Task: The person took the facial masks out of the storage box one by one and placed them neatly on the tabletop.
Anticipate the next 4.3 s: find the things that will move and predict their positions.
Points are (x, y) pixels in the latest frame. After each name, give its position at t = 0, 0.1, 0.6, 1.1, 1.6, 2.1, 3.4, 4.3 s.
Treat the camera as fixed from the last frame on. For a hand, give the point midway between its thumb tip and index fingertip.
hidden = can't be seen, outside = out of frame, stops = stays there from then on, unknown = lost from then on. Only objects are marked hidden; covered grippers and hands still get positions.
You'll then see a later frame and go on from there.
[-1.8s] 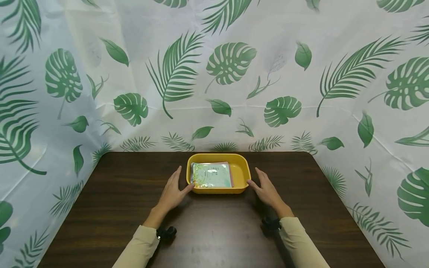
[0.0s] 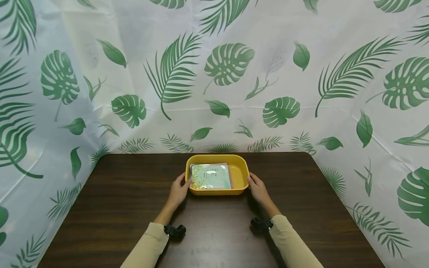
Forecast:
yellow plastic storage box: (217, 175) (217, 175) (215, 176) (204, 179) (189, 181) (176, 184) (171, 185) (171, 185)
green facial mask packet: (210, 176) (210, 176) (207, 177) (197, 180) (182, 184) (171, 186) (166, 188) (166, 187)
left hand: (196, 175) (196, 175) (193, 175) (181, 178) (165, 183) (151, 185) (145, 187) (146, 186)
right hand: (254, 174) (254, 174) (252, 175) (242, 178) (228, 181) (215, 183) (211, 184) (208, 167)

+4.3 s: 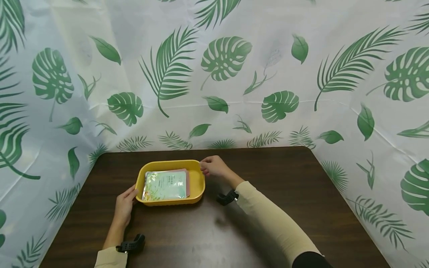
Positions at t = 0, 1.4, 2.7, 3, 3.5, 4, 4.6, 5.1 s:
green facial mask packet: (165, 185) (164, 185) (162, 184) (162, 182) (164, 181) (171, 176) (181, 169) (196, 162)
right hand: (207, 164) (189, 182) (186, 181) (186, 178) (188, 176) (195, 171) (205, 165) (220, 158)

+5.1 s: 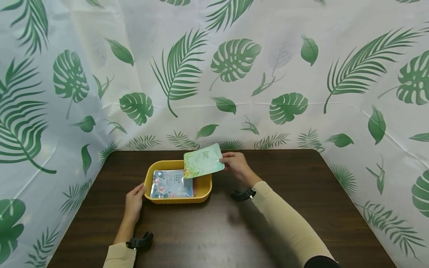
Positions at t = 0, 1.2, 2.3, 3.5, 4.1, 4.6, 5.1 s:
green facial mask packet: (203, 162) (231, 155) (233, 160) stops
right hand: (227, 158) (253, 154) (254, 159) (257, 161) (248, 158) (239, 156) (228, 156)

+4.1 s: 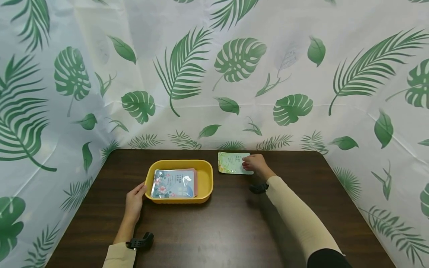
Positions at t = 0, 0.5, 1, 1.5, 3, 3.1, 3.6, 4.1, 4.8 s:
right hand: (250, 159) (241, 157) (230, 157) (217, 160) (197, 180) stops

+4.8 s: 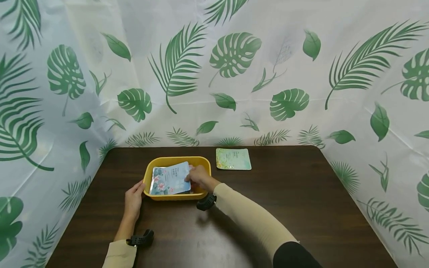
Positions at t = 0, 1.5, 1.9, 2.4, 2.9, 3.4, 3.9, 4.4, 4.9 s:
blue floral facial mask packet: (170, 179) (170, 178) (174, 176) (190, 170) (206, 160) (227, 152) (244, 150) (259, 155) (266, 160)
right hand: (193, 178) (195, 173) (201, 169) (212, 166) (229, 156) (249, 148) (267, 148) (281, 153) (287, 157)

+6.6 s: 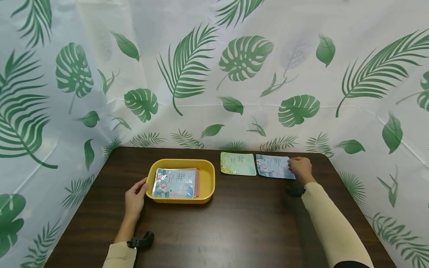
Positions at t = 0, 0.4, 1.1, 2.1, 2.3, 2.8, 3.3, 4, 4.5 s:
right hand: (296, 161) (285, 158) (265, 153) (233, 151) (225, 153) (212, 161) (204, 170) (200, 182) (200, 182)

